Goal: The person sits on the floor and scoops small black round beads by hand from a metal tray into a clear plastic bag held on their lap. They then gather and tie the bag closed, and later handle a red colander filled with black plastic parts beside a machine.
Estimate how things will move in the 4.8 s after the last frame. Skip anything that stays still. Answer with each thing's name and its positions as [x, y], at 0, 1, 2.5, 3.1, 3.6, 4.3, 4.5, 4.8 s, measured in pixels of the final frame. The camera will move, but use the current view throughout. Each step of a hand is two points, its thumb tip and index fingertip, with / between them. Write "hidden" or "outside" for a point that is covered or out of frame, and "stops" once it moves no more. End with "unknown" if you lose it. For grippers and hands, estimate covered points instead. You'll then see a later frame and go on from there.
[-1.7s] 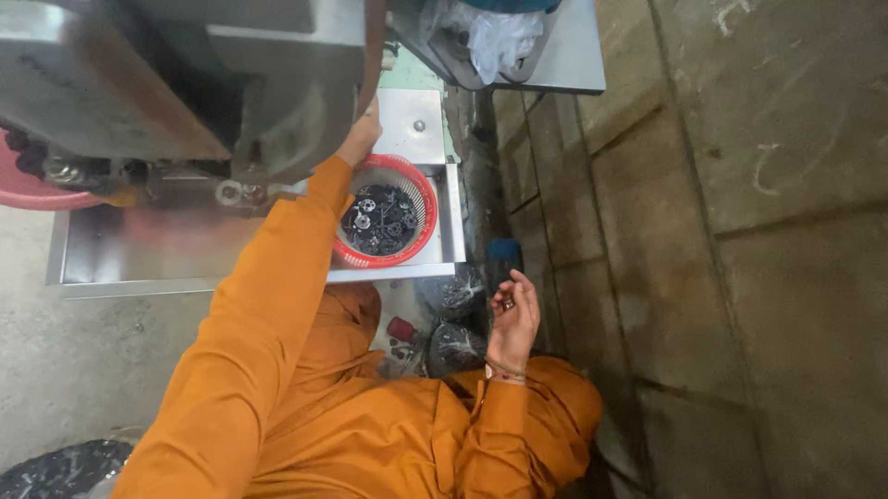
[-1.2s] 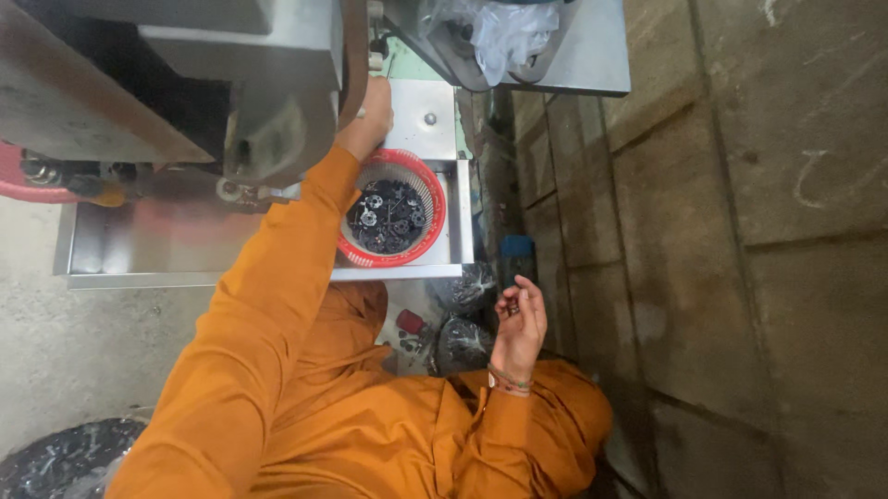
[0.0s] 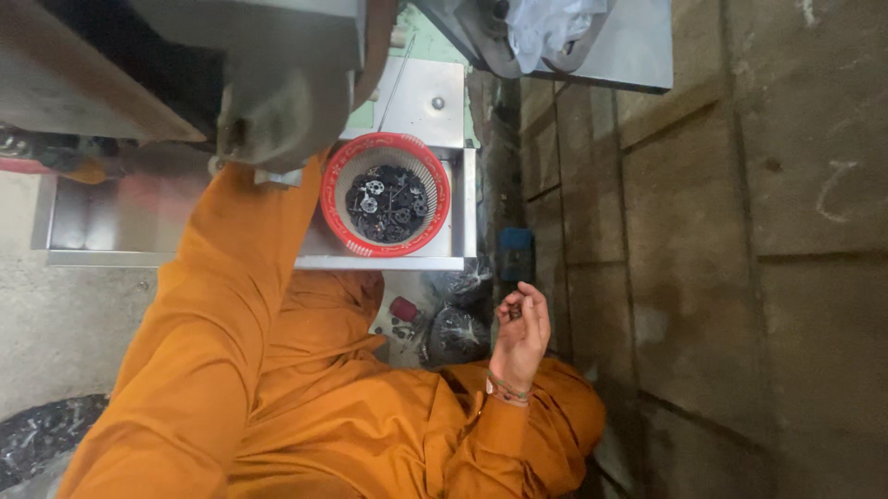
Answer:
red plastic colander of black parts: [386, 194] [394, 193] [549, 263] [526, 264] [515, 269] [500, 265] [495, 263] [482, 259]
thin metal rod tool: [394, 87] hidden hidden [371, 141] [354, 92] [362, 106] stops
left hand: [358, 38]/[360, 17] [391, 175]/[409, 162] [401, 152]/[403, 123] [364, 189]/[369, 171] [352, 141]/[356, 132] [441, 202]/[456, 190] [493, 267]/[503, 259] [509, 278]/[498, 268]
right hand: [533, 300]/[524, 286] [521, 294]/[514, 281] [568, 309]/[559, 276] [548, 317]/[543, 286] [550, 334]/[551, 295] [536, 331]/[536, 294] [529, 328]/[529, 296] [516, 321]/[518, 293]

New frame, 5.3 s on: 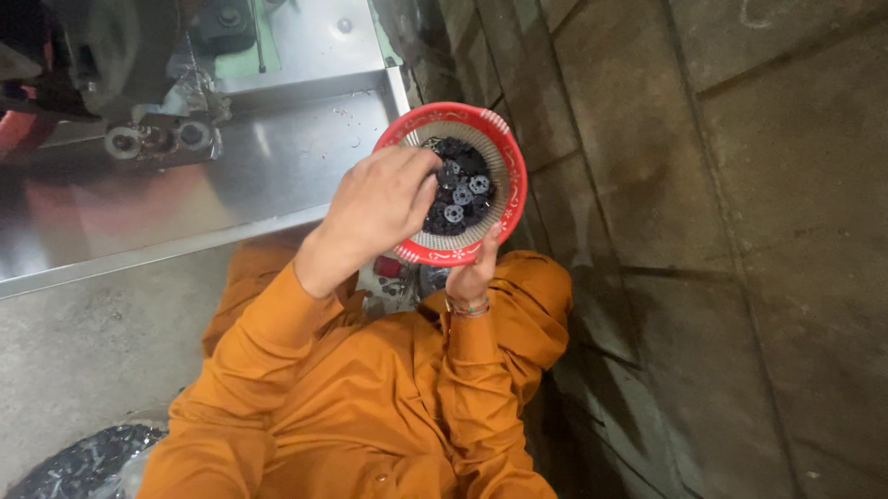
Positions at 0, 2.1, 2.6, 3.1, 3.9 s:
red plastic colander of black parts: [450, 184] [502, 199] [514, 210] [519, 203] [492, 157]
left hand: [435, 186]/[436, 171] outside unknown
right hand: [495, 235]/[488, 209] [544, 241]/[531, 207] [553, 255]/[542, 222] [557, 248]/[546, 214] [531, 189]/[510, 141]

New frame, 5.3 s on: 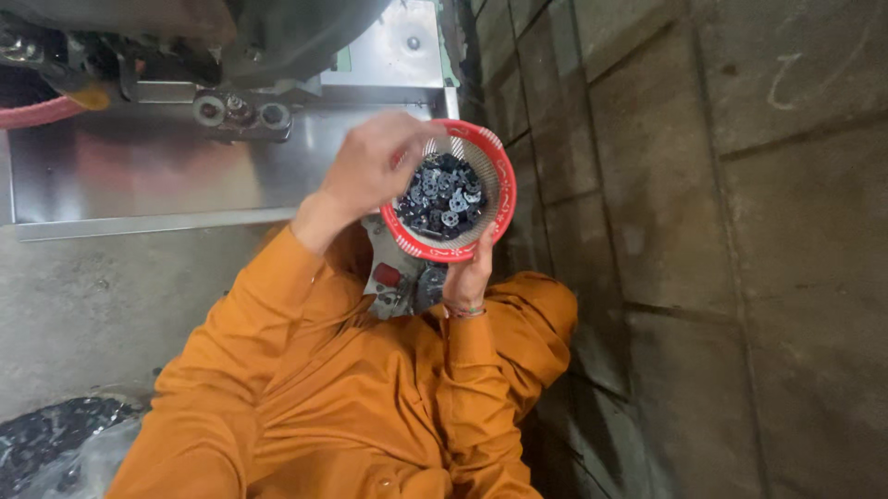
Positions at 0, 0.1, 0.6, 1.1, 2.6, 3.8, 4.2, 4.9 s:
red plastic colander of black parts: [447, 190] [447, 189] [439, 193] [437, 196] [344, 172] [401, 204] stops
left hand: [422, 149]/[433, 130] [427, 188]/[448, 172] [420, 204]/[427, 198] [426, 234]/[448, 223] [316, 244]/[341, 228] [379, 286]/[379, 248] [385, 214]/[399, 186] [407, 227]/[420, 213]
right hand: [492, 228]/[475, 200] [493, 228]/[478, 200] [482, 237]/[473, 209] [486, 241]/[472, 213] [415, 247]/[432, 209] [449, 234]/[433, 208] [456, 234]/[435, 208] [465, 238]/[442, 207]

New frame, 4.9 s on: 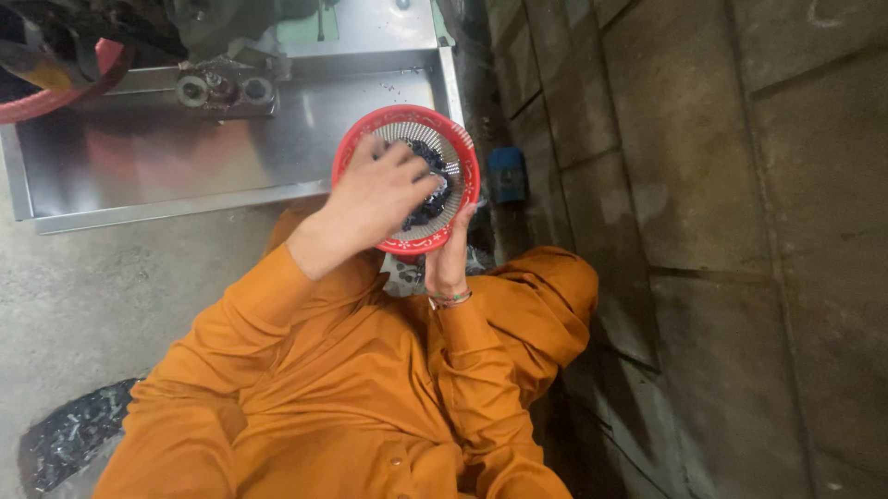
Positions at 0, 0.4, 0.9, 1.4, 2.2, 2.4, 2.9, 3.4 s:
left hand: [412, 200]/[424, 185] [399, 214]/[404, 213] [403, 214]/[413, 211] [398, 217]/[402, 204] [406, 219]/[416, 195] [417, 209]/[431, 179] [404, 224]/[398, 214] [400, 261]/[409, 235]
right hand: [475, 208]/[451, 178] [477, 208]/[446, 178] [476, 207]/[449, 178] [471, 207]/[443, 180] [470, 208]/[444, 181] [468, 207]/[445, 179] [471, 206]/[442, 179] [493, 202]/[461, 172]

